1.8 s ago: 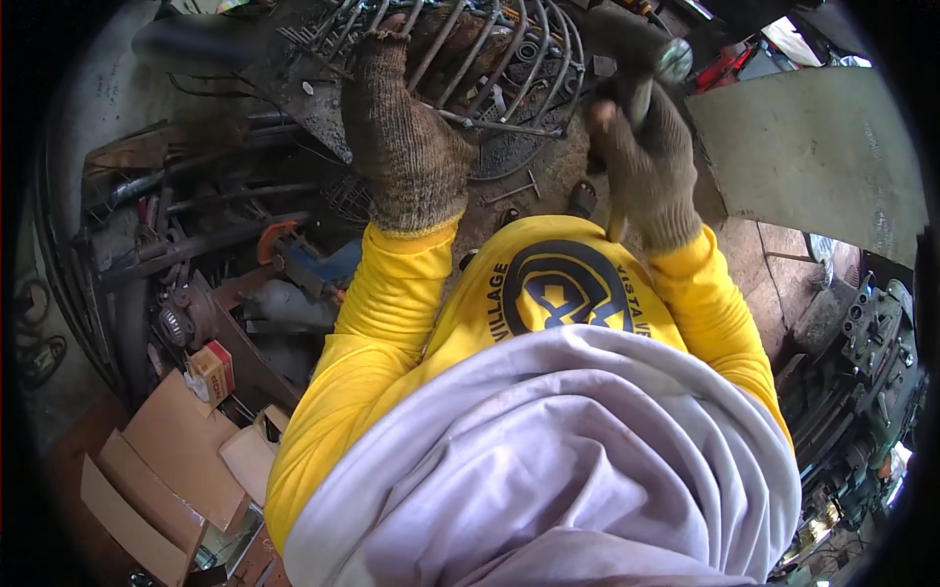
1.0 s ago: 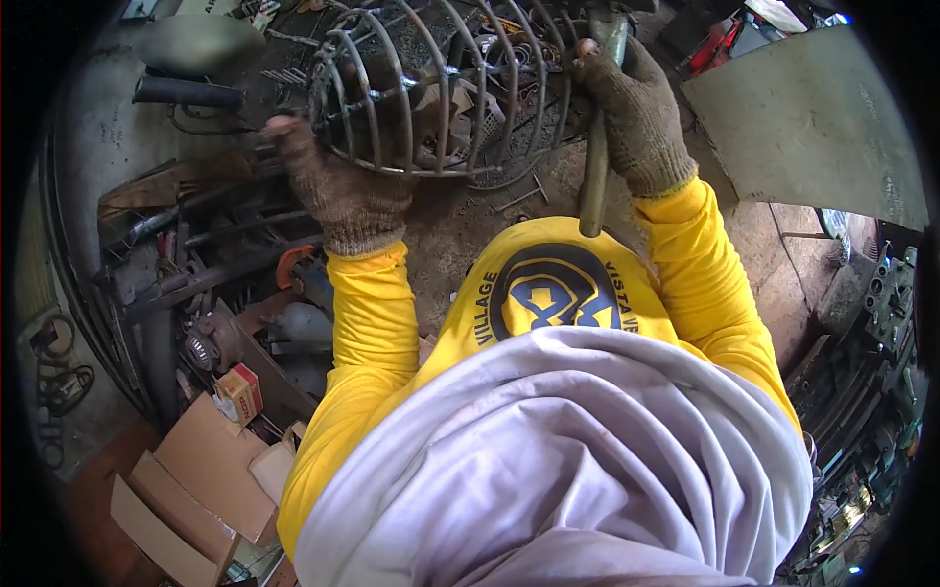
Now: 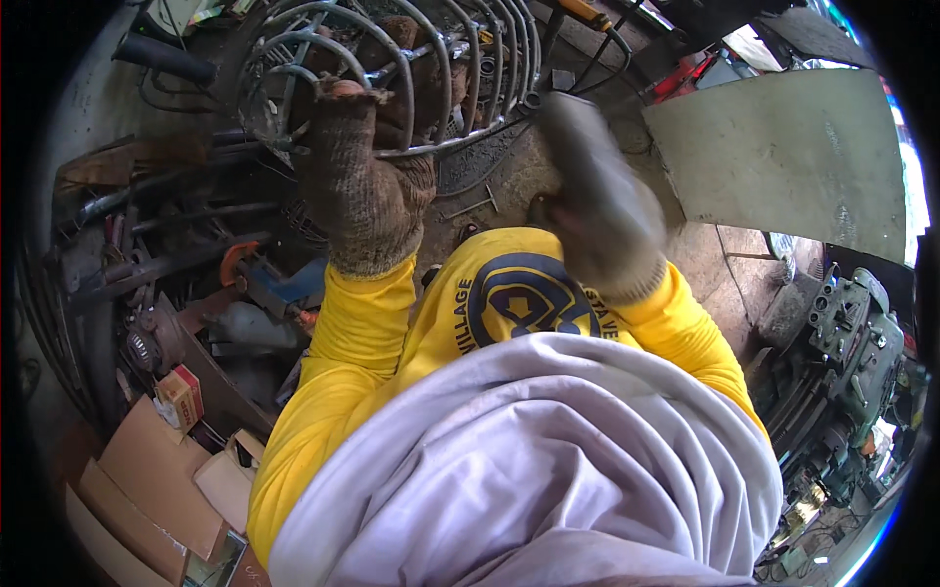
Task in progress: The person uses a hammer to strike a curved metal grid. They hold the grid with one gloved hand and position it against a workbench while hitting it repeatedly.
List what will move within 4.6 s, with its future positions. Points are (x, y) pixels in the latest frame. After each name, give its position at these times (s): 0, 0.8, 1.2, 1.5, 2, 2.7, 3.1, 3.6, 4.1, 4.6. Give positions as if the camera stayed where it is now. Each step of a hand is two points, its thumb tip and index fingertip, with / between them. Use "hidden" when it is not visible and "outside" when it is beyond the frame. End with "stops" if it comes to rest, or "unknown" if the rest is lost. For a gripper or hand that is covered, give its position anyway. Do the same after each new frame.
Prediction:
curved metal grid: (397, 73) (378, 57) (396, 59) (396, 53) (403, 55) (379, 63) (324, 52) (359, 54) (359, 50) (364, 44)
metal hammer: (590, 173) (575, 149) (530, 158) (651, 235) (593, 140) (515, 150) (528, 153) (512, 161) (532, 169) (500, 136)
left hand: (343, 94)/(336, 54) (302, 72)/(299, 50) (278, 77)/(298, 34) (268, 74)/(301, 31) (256, 76)/(293, 34) (301, 81)/(314, 36) (324, 73)/(321, 46) (277, 56)/(288, 30) (277, 52)/(280, 28) (264, 49)/(278, 19)
right hand: (542, 205)/(556, 153) (556, 175)/(562, 133) (536, 183)/(519, 118) (551, 203)/(549, 151) (570, 168)/(567, 115) (517, 195)/(531, 147) (529, 184)/(539, 149) (505, 194)/(514, 140) (507, 195)/(516, 140) (497, 180)/(514, 141)

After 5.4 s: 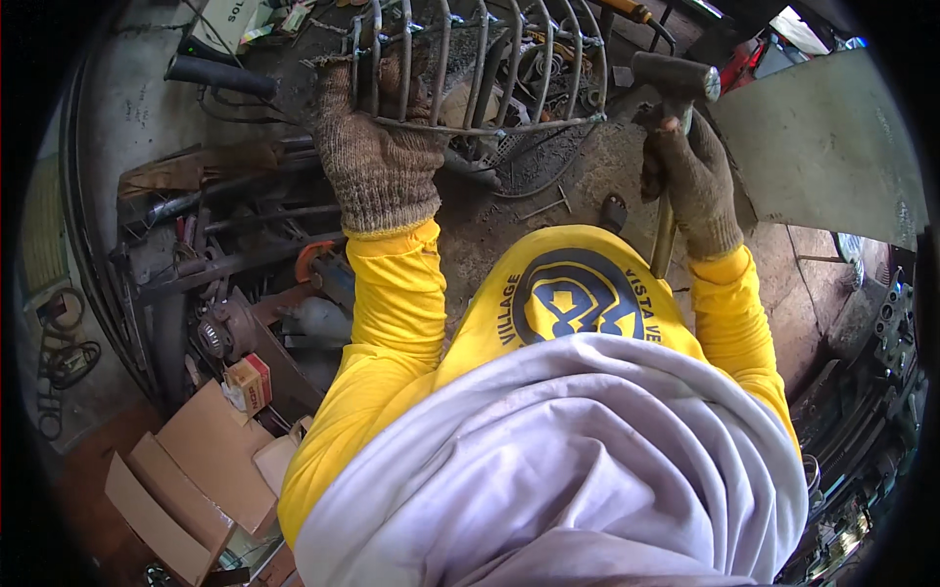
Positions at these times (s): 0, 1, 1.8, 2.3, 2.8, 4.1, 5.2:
curved metal grid: (470, 62) (563, 117) (479, 160) (489, 188) hidden hidden hidden
metal hammer: (674, 120) (680, 143) (659, 85) (647, 122) (627, 132) (593, 174) (586, 160)
left hand: (327, 71)/(354, 50) (499, 184)/(471, 163) (436, 79)/(442, 66) unknown
right hand: (665, 116)/(646, 118) (683, 92)/(661, 92) (639, 76)/(632, 76) (620, 120)/(624, 118) (601, 135)/(607, 139) (599, 193)/(609, 181) (598, 185)/(612, 174)

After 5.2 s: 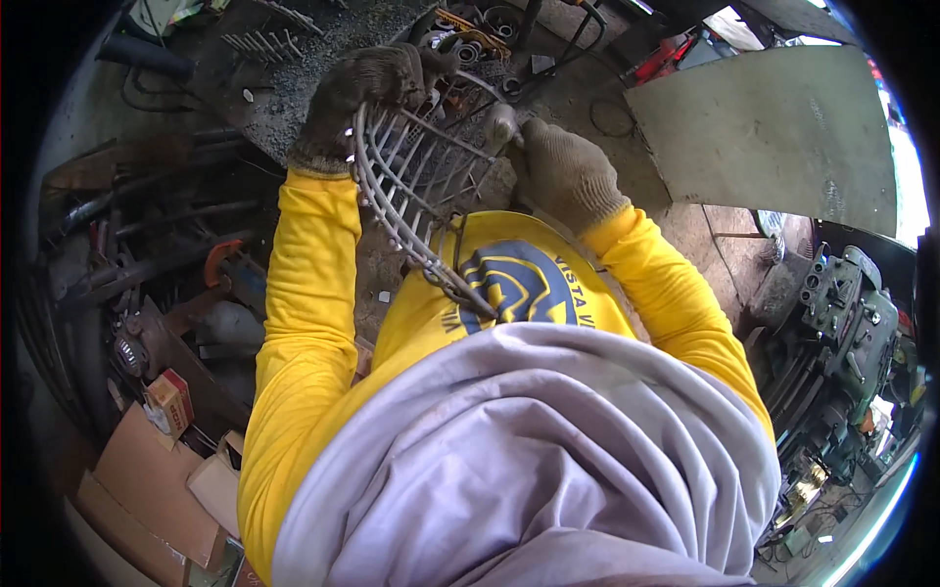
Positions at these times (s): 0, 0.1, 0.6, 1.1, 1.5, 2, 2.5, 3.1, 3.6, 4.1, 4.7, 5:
curved metal grid: hidden (410, 189) (407, 179) (392, 177) (430, 121) (463, 91) (374, 65) (345, 52) (301, 46) (281, 47) (306, 57) (279, 61)
metal hammer: (507, 135) (516, 150) (567, 136) (560, 131) (576, 90) (557, 77) (520, 23) (557, 90) (475, 134) (474, 105) (474, 133) (460, 115)
right hand: (518, 159)/(533, 149) (529, 165)/(529, 141) (549, 112)/(539, 138) (559, 87)/(525, 112) (573, 60)/(535, 76) (541, 50)/(511, 59) (469, 18)/outside (542, 110)/(527, 69) (464, 175)/(468, 115) (471, 152)/(481, 111) (463, 195)/(475, 132) (456, 192)/(464, 146)

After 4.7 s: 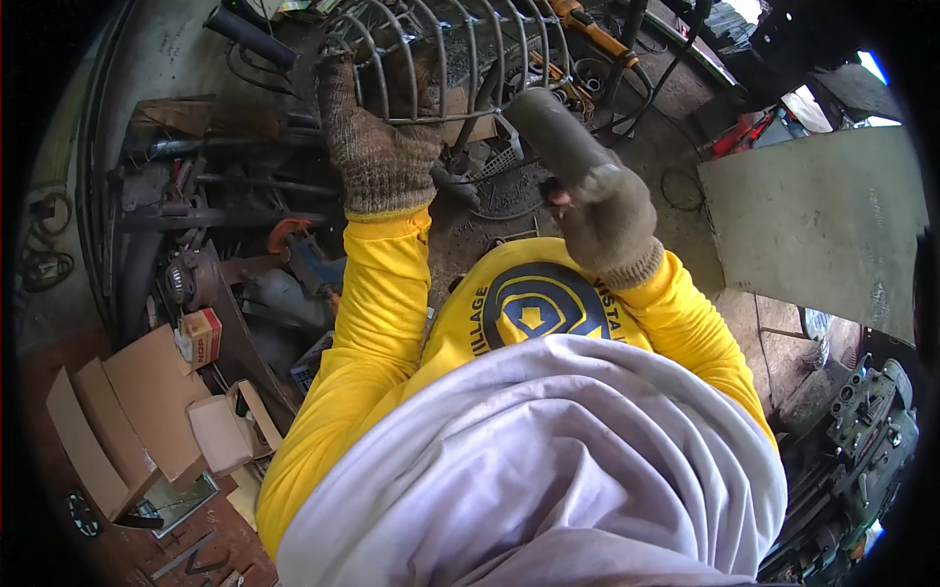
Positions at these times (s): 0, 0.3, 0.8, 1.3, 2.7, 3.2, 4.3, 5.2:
curved metal grid: (444, 59) (419, 55) (443, 63) (433, 67) (423, 58) (437, 59) (541, 100) (571, 183)
metal hammer: (564, 153) (554, 138) (561, 157) (606, 213) (559, 154) (580, 146) (627, 127) (696, 171)
left hand: (331, 60)/(362, 34) (322, 72)/(347, 41) (328, 66)/(357, 41) (321, 73)/(346, 46) (315, 67)/(344, 34) (294, 69)/(325, 36) (506, 186)/(508, 159) (525, 162)/(492, 151)
right hand: (545, 200)/(565, 152) (539, 201)/(552, 165) (545, 200)/(564, 159) (543, 214)/(550, 164) (550, 190)/(557, 156) (554, 184)/(566, 147) (641, 71)/(625, 59) (682, 178)/(674, 161)

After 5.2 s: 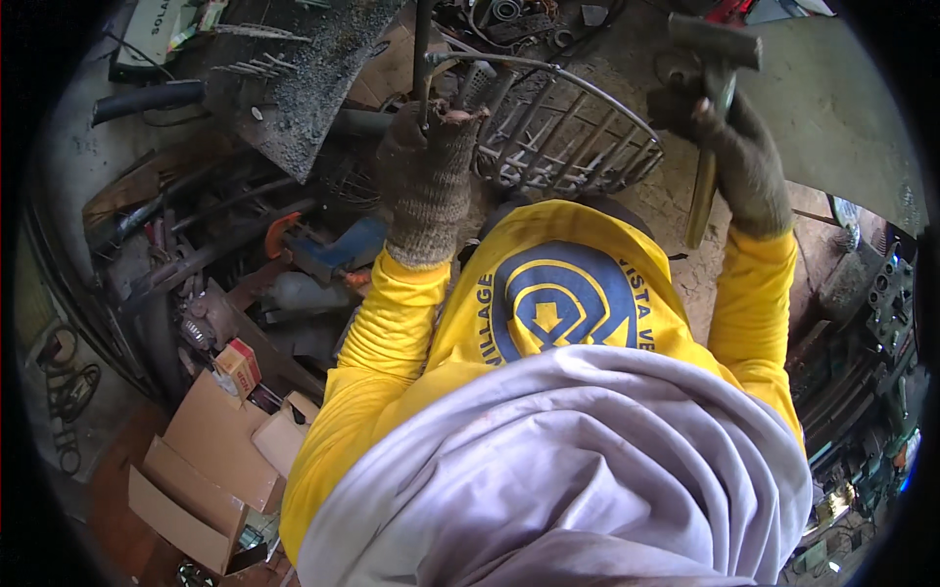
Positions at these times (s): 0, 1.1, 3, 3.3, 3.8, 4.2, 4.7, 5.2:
curved metal grid: (551, 129) (568, 143) (498, 32) (479, 22) (498, 2) (496, 9) outside (532, 105)
metal hammer: (715, 88) (677, 60) (738, 67) (648, 57) (567, 28) (760, 45) (556, 31) (738, 73)
left hand: (481, 123)/(437, 114) (478, 189)/(500, 153) (449, 109)/(392, 80) (411, 97)/(355, 73) (436, 78)/(416, 73) (425, 78)/(394, 63) (392, 60)/(403, 51) (405, 107)/(420, 105)
right hand: (700, 100)/(682, 72) (656, 66)/(648, 42) (631, 81)/(567, 78) (673, 83)/(592, 86) (583, 90)/(541, 87) (733, 77)/(654, 37) (567, 68)/(556, 69) (732, 76)/(698, 60)

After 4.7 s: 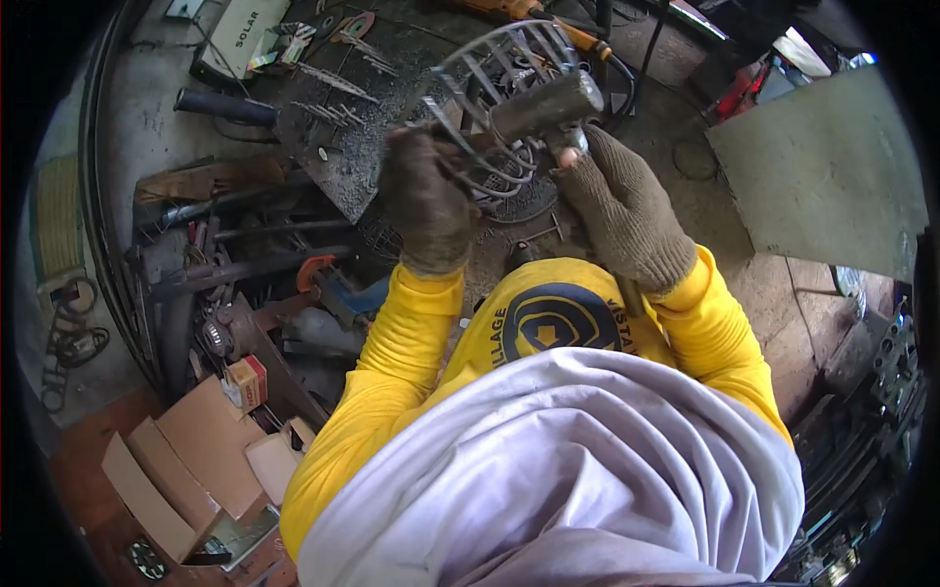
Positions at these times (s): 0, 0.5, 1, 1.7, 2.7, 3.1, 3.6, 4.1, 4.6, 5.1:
curved metal grid: (496, 95) (543, 186) (547, 185) (527, 160) (543, 178) (540, 175) (531, 167) (521, 163) (547, 180) (563, 192)
metal hammer: (561, 132) (709, 155) (676, 175) (647, 174) (696, 162) (684, 163) (601, 172) (644, 172) (683, 143) (659, 153)
left hand: (449, 138)/(457, 133) (454, 176)/(465, 176) (470, 191)/(498, 155) (445, 156)/(467, 140) (478, 190)/(472, 153) (467, 188)/(475, 151) (475, 192)/(494, 146) (469, 179)/(485, 152) (502, 200)/(492, 192) (535, 223)/(506, 205)
right hand: (564, 159)/(561, 159) (702, 159)/(679, 149) (674, 186)/(651, 172) (607, 194)/(612, 169) (687, 170)/(671, 160) (676, 171)/(657, 160) (602, 204)/(599, 171) (611, 199)/(609, 168) (674, 147)/(663, 133) (647, 168)/(638, 143)

